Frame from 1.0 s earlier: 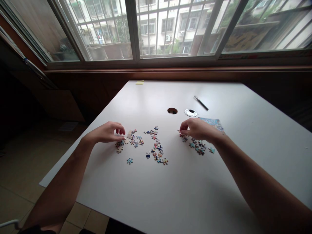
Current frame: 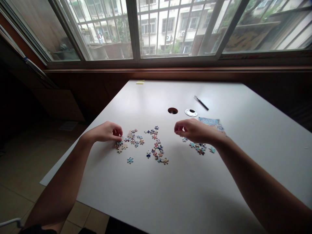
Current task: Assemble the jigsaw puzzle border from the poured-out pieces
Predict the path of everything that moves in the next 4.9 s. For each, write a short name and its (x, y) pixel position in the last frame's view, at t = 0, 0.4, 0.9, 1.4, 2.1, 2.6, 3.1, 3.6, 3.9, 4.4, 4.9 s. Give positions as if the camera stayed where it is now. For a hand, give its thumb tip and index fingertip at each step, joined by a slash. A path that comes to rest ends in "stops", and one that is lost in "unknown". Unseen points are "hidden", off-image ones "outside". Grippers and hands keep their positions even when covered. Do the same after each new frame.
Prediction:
multicolored puzzle piece: hidden hidden hidden hidden hidden (133, 134) (151, 141) (182, 135) stops
light blue puzzle piece: hidden hidden hidden hidden hidden hidden hidden hidden (135, 136) (150, 150) (177, 145)
left hand: (121, 140)/(121, 138) (125, 134)/(123, 134) (119, 139)/(120, 139) (122, 133)/(122, 135) (133, 134)/(133, 134) (133, 135)/(134, 134) (151, 144)/(152, 142) (134, 138)/(137, 137) (136, 138)/(136, 139) (150, 153)/(151, 156) (136, 133)/(140, 131)
right hand: (178, 132)/(177, 135) (178, 132)/(177, 135) (178, 133)/(177, 135) (177, 133)/(177, 136) (170, 138)/(167, 140) (169, 140)/(167, 142) (151, 146)/(152, 143) (186, 137)/(184, 138) (188, 142)/(188, 140) (149, 152)/(153, 149) (181, 147)/(180, 146)

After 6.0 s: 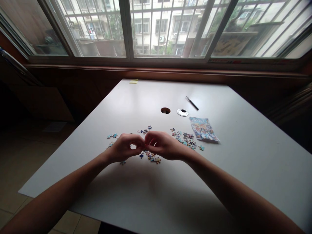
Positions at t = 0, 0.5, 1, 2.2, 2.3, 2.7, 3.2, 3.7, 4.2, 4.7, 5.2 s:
blue patterned puzzle piece: (144, 146) (175, 142) hidden hidden hidden hidden hidden hidden hidden hidden hidden
dark green puzzle piece: hidden hidden hidden hidden hidden hidden (129, 138) (152, 138) (177, 143) hidden hidden
dark puzzle piece: hidden hidden hidden hidden hidden hidden hidden hidden hidden (109, 148) (134, 139)
left hand: (144, 150)/(146, 147) (127, 132)/(131, 131) (130, 136)/(130, 135) (111, 152)/(110, 153) (111, 147)/(111, 150) (118, 148)/(119, 147) (128, 136)/(129, 141) (138, 136)/(139, 141) (125, 130)/(125, 132) (108, 154)/(111, 151) (133, 141)/(134, 138)
right hand: (146, 149)/(146, 147) (180, 140)/(177, 142) (169, 139)/(172, 140) (171, 140)/(175, 140) (170, 140)/(174, 141) (169, 140)/(174, 141) (161, 140)/(166, 142) (153, 140)/(152, 140) (179, 143)/(177, 142) (175, 143)/(174, 143) (148, 143)/(150, 141)

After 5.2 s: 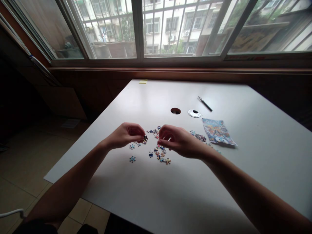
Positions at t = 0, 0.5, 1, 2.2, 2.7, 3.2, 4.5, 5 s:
dark puzzle piece: (145, 138) (148, 135) (184, 139) hidden hidden hidden hidden hidden
gray-blue puzzle piece: hidden hidden hidden (115, 145) (115, 145) (115, 145) (169, 132) (182, 130)
left hand: (145, 139)/(146, 137) (147, 136)/(147, 133) (140, 139)/(142, 140) (116, 139)/(118, 139) (116, 140)/(110, 142) (114, 147)/(113, 145) (132, 138)/(133, 139) (123, 137)/(122, 138)
right hand: (159, 143)/(162, 141) (149, 149)/(149, 145) (184, 138)/(183, 138) (185, 141)/(186, 142) (186, 142)/(186, 143) (185, 142)/(186, 143) (171, 133)/(171, 133) (185, 131)/(185, 132)

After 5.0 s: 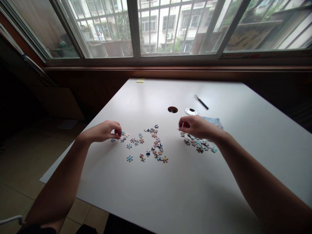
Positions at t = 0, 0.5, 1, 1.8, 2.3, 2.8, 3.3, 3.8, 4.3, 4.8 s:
tan and orange puzzle piece: hidden hidden hidden (120, 135) (121, 127) (132, 130) stops
multicolored puzzle piece: (119, 137) (148, 142) (178, 141) hidden hidden hidden hidden hidden hidden hidden
reddish patterned puzzle piece: hidden hidden hidden hidden hidden (126, 136) (171, 176) (181, 165) (207, 139) (200, 150)
left hand: (120, 137)/(119, 138) (151, 145)/(148, 141) (120, 133)/(120, 131) (121, 139)/(121, 138) (121, 127)/(119, 129) (131, 136)/(128, 134) (173, 177)/(171, 179) (171, 170)/(178, 170) (140, 128)/(144, 127) (116, 133)/(118, 133)
right hand: (181, 129)/(182, 130) (148, 146)/(149, 144) (182, 140)/(182, 141) (186, 139)/(188, 139) (186, 138)/(188, 139) (187, 139)/(192, 141) (169, 181)/(172, 181) (185, 165)/(181, 168) (210, 140)/(204, 137) (205, 149)/(201, 148)

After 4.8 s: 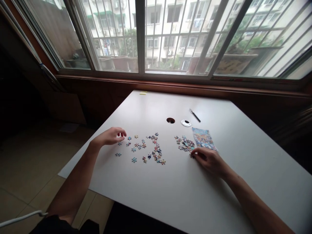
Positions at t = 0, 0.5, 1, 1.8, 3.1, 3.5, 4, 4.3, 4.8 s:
joined pair of blue puzzle pieces: (118, 155) (121, 152) (123, 151) stops
blue puzzle piece: (120, 144) hidden hidden (122, 139) (120, 136) stops
left hand: (125, 138)/(126, 138) (123, 152)/(121, 152) (125, 150)/(123, 151) (123, 139)/(122, 139) (121, 135)/(122, 134) stops

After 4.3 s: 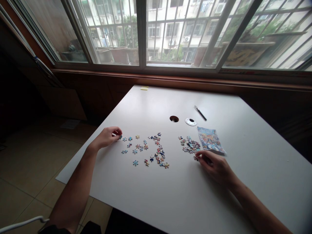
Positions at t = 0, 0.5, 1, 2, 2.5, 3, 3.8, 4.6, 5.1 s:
joined pair of blue puzzle pieces: (124, 152) (124, 152) (124, 152) (124, 152) (124, 152) (124, 153) (120, 172) (122, 168) hidden
left hand: (120, 136)/(122, 136) (120, 137)/(121, 136) (120, 137)/(121, 137) (121, 134)/(123, 134) (124, 140)/(122, 140) (126, 155)/(129, 154) (128, 153)/(129, 146) (125, 170)/(132, 145) (130, 157)/(137, 151)

